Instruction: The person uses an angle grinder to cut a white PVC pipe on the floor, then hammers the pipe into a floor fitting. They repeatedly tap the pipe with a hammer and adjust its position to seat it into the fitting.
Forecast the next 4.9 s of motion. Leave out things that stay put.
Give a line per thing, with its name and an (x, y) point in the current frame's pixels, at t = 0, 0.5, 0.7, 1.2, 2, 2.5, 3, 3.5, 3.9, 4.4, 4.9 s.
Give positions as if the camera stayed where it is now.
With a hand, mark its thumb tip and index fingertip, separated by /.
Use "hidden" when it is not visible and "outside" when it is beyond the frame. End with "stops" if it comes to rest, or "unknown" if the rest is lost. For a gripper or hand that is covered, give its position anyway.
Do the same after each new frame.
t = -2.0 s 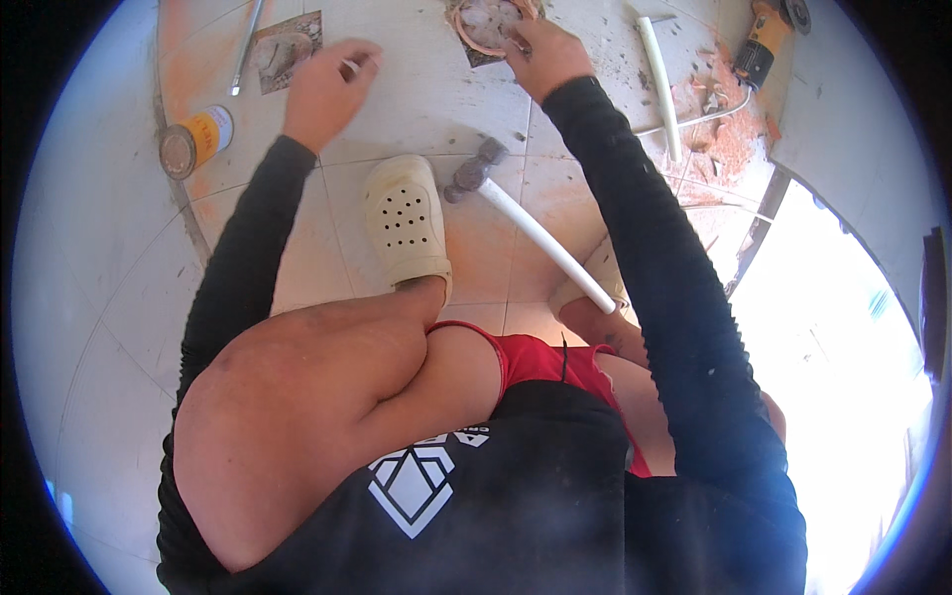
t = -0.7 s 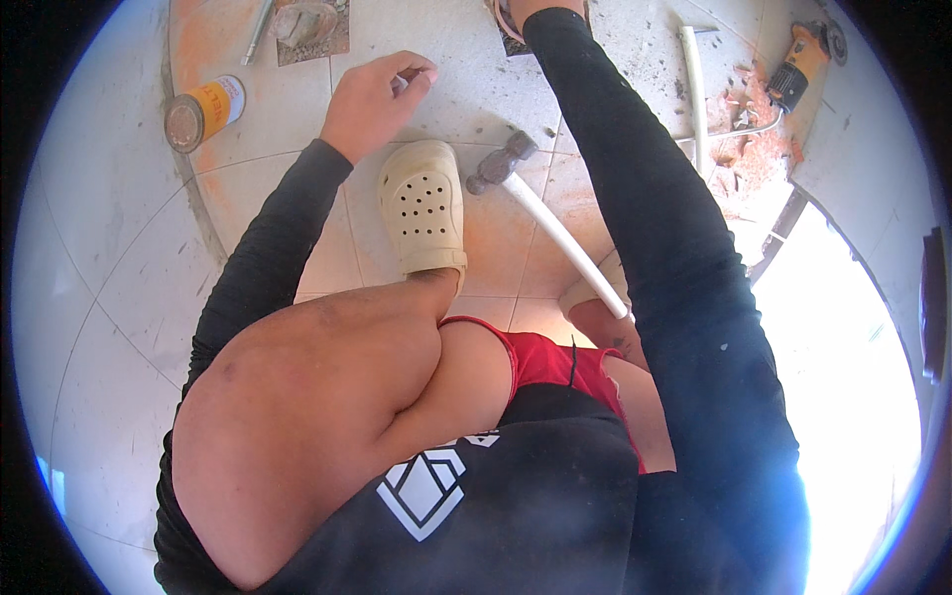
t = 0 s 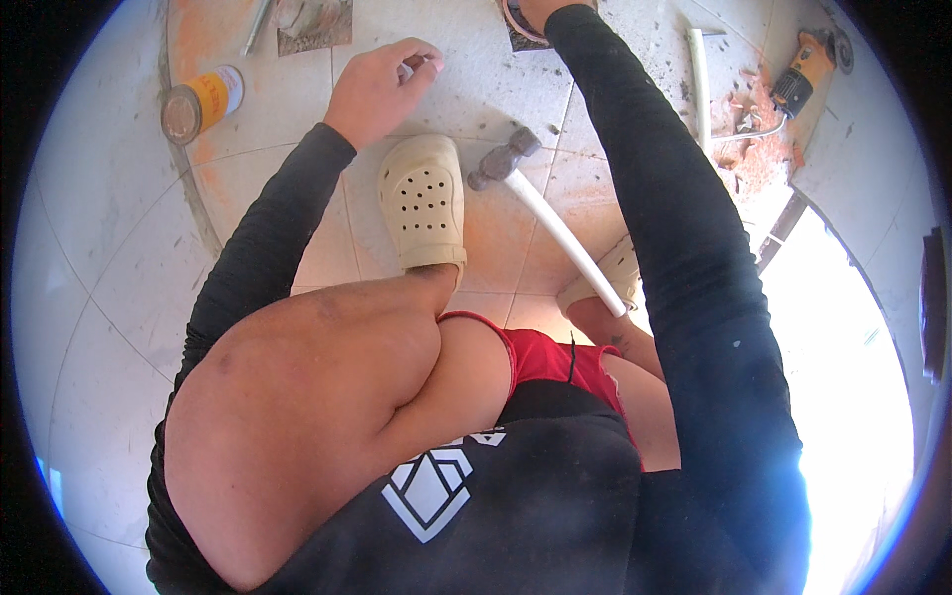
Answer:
orange and black angle grinder: (808, 68) (808, 68) (808, 68) (808, 68) (808, 68) (808, 68) (813, 75) (807, 75) (807, 75) (801, 59) (783, 84)
left hand: (435, 68)/(431, 57) (439, 68)/(435, 56) (440, 62)/(434, 54) (526, 22)/(521, 2) (512, 28)/(499, 21) (525, 15)/(530, 7) (526, 23)/(511, 21) (528, 29)/(526, 20) (537, 24)/(526, 21) (517, 128)/(515, 103) (574, 183)/(587, 142)
right hand: outside outside (770, 87)/(763, 86) (744, 129)/(738, 134) (726, 118)/(721, 124) (730, 114)/(729, 119) (812, 72)/(811, 79) (802, 100)/(797, 105) (805, 102)/(803, 105) (770, 39)/(801, 31) (795, 85)/(763, 74)

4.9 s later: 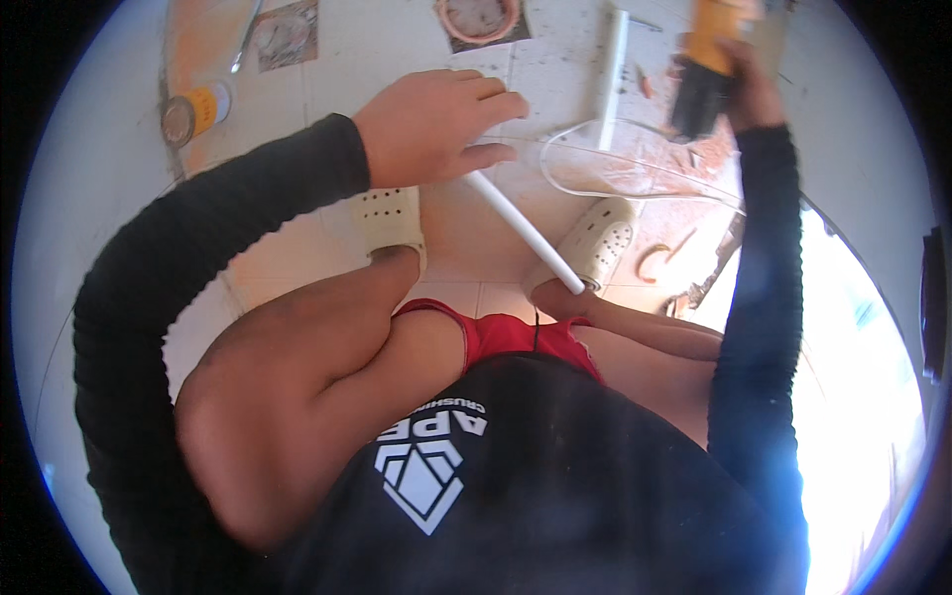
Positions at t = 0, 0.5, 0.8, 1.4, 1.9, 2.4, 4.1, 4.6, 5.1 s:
orange and black angle grinder: (712, 45) (659, 92) (667, 133) (638, 119) (616, 107) (594, 113) (526, 69) (502, 72) (498, 56)
left hand: (500, 152)/(508, 114) (477, 44)/(477, 35) (475, 26)/(472, 25) (465, 35)/(470, 34) (464, 45)/(468, 36) (472, 42)/(467, 32) (528, 213)/(539, 203) (526, 218)/(515, 186) (517, 51)/(527, 82)
right hand: (725, 43)/(695, 42) (639, 102)/(642, 85) (644, 160)/(646, 144) (614, 144)/(619, 129) (584, 125)/(600, 108) (574, 131)/(575, 115) (503, 99)/(513, 94) (480, 105)/(500, 92) (482, 81)/(495, 75)

